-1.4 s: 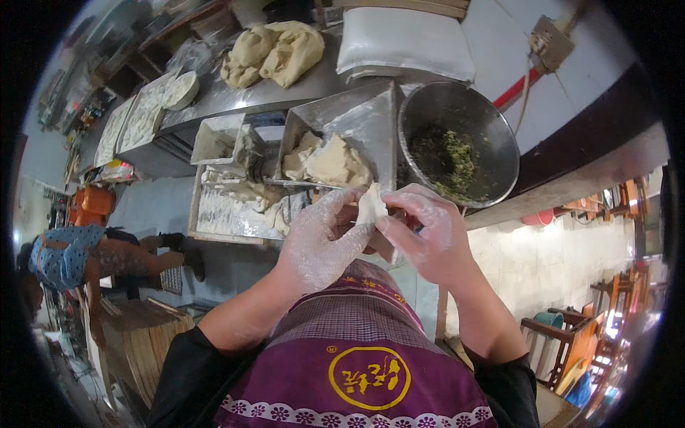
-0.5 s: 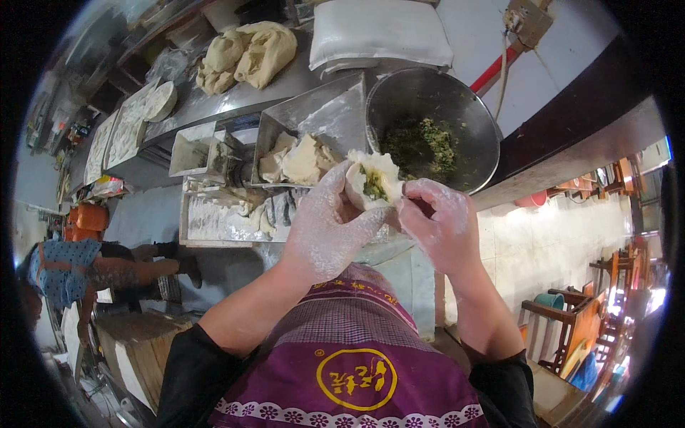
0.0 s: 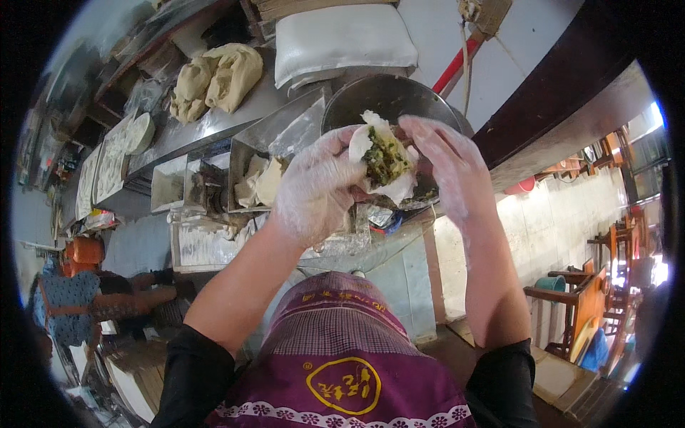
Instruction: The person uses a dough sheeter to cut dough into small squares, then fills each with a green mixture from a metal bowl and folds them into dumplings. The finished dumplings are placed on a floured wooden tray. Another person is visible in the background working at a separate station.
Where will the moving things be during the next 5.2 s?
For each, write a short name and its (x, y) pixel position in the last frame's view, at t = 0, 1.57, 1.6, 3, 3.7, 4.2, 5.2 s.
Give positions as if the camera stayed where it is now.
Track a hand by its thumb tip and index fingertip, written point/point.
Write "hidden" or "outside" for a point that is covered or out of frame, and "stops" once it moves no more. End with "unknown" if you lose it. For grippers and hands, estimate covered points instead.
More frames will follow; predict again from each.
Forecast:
dumpling with green filling: (383, 158) (416, 188) (417, 189) (403, 281) hidden hidden hidden
left hand: (368, 158)/(376, 131) (307, 262)/(311, 233) (303, 261)/(306, 233) (233, 273)/(233, 252) (220, 273)/(222, 270) (234, 255)/(232, 247) (277, 226)/(278, 191)
right hand: (413, 136)/(402, 128) (412, 227)/(408, 189) (415, 229)/(409, 190) (413, 269)/(397, 241) (269, 203)/(264, 193) (265, 213)/(269, 204) (305, 212)/(306, 205)

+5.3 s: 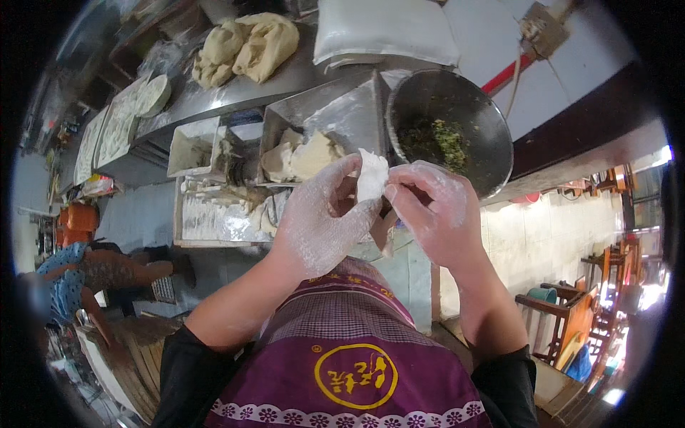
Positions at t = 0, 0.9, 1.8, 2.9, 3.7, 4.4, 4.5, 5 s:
dumpling with green filling: (374, 187) (460, 139) (483, 148) (458, 191) (486, 178) (479, 221) (477, 216) (398, 262)
left hand: (372, 203)/(374, 168) (471, 157)/(460, 129) (476, 115)/(477, 121) (407, 242)/(417, 218) (364, 255)/(367, 230) (340, 256)/(341, 232) (338, 256)/(338, 234) (265, 250)/(266, 232)
right hand: (395, 190)/(393, 181) (479, 175)/(477, 167) (499, 119)/(490, 113) (474, 224)/(471, 185) (470, 225)/(469, 186) (487, 225)/(482, 188) (490, 227)/(483, 189) (412, 241)/(391, 227)

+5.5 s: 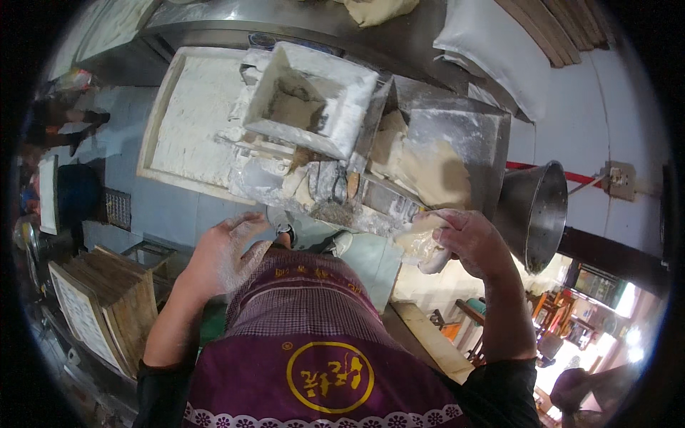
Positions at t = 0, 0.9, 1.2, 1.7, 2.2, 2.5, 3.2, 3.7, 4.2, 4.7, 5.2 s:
dumpling with green filling: hidden hidden (338, 216) (463, 269) (497, 290) (506, 292) (508, 285) (518, 300) (544, 287) (533, 265) (529, 268)
left hand: (264, 246)/(265, 226) (301, 185)/(290, 187) (335, 219)/(335, 206) (462, 286)/(465, 240) (491, 292)/(496, 272) (509, 290)/(502, 275) (503, 304)/(514, 268) (526, 296)/(522, 279) (558, 278)/(551, 273) (513, 271)/(522, 262) (484, 297)/(501, 285)
right hand: (439, 238)/(430, 231) (425, 200)/(423, 181) (401, 240)/(402, 218) (478, 281)/(472, 269) (511, 287)/(506, 282) (512, 296)/(508, 287) (510, 292)/(506, 282) (531, 295)/(532, 278) (558, 280)/(557, 267) (533, 284)/(540, 267) (521, 278)/(538, 256)

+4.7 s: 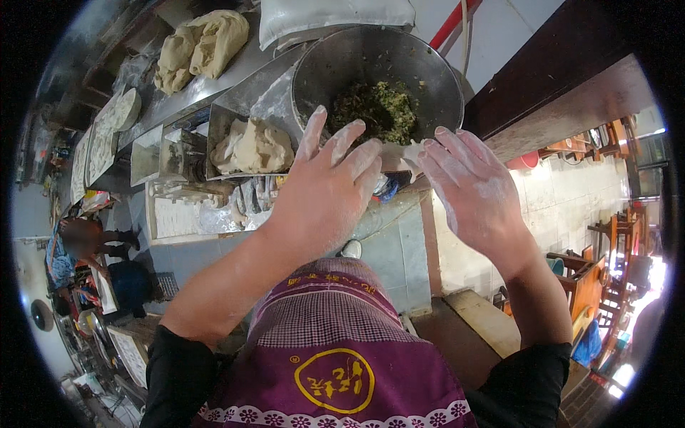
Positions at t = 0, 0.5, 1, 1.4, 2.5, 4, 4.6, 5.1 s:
dumpling with green filling: (400, 157) (406, 167) (411, 176) (415, 183) hidden hidden hidden hidden
dumpling with green filling: hidden hidden hidden hidden hidden (176, 225) (195, 216) (195, 227)
left hand: (360, 183)/(371, 164) (305, 233)/(308, 206) (265, 248)/(264, 228) (252, 253)/(254, 231) (202, 256)/(203, 248) (166, 227)/(175, 217) (189, 229)/(187, 202) (184, 228)/(194, 212)
right hand: (439, 187)/(427, 154) (407, 188)/(395, 140) (408, 189)/(397, 141) (431, 192)/(410, 145) (244, 152)/(242, 140) (187, 225)/(177, 210) (207, 220)/(212, 207) (194, 215)/(196, 208)

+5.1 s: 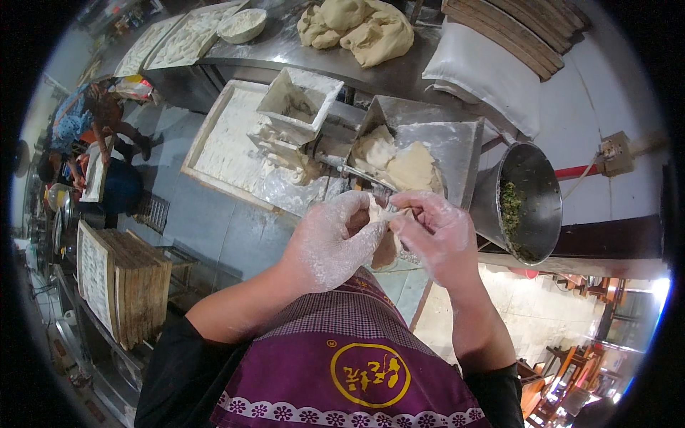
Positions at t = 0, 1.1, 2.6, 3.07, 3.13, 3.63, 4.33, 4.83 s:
dumpling with green filling: (384, 227) (364, 199) (449, 227) (548, 217) (547, 219) (523, 253) (518, 243) hidden
left hand: (374, 221)/(381, 208) (369, 213)/(362, 175) (445, 190)/(442, 209) (536, 209)/(532, 203) (533, 217)/(532, 208) (496, 260)/(508, 249) (428, 275)/(446, 254) (416, 278)/(429, 255)
right hand: (401, 219)/(397, 210) (382, 209)/(383, 200) (465, 202)/(461, 198) (563, 226)/(561, 215) (560, 232)/(559, 222) (527, 281)/(533, 259) (508, 277)/(522, 246) (501, 278)/(523, 245)

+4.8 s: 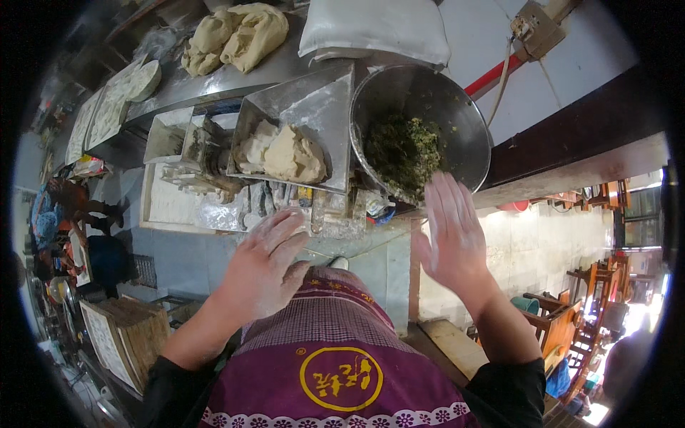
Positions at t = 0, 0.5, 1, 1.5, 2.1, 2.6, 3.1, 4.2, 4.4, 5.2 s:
dumpling with green filling: hidden hidden hidden (411, 270) (349, 255) (275, 225) (223, 218) (241, 223) (244, 224) (271, 202)
left hand: (301, 264)/(301, 236) (292, 261)/(292, 237) (299, 259)/(300, 234) (279, 252)/(278, 229) (250, 255)/(247, 232) (219, 233)/(217, 213) (216, 200)/(220, 190) (221, 215)/(225, 211) (218, 209)/(230, 207) (258, 200)/(252, 184)
right hand: (423, 234)/(433, 186) (442, 229)/(442, 192) (455, 246)/(452, 211) (426, 253)/(400, 237) (357, 228)/(336, 231) (278, 214)/(270, 203) (225, 206)/(227, 195) (248, 211)/(250, 205) (259, 206)/(259, 207) (283, 189)/(287, 194)

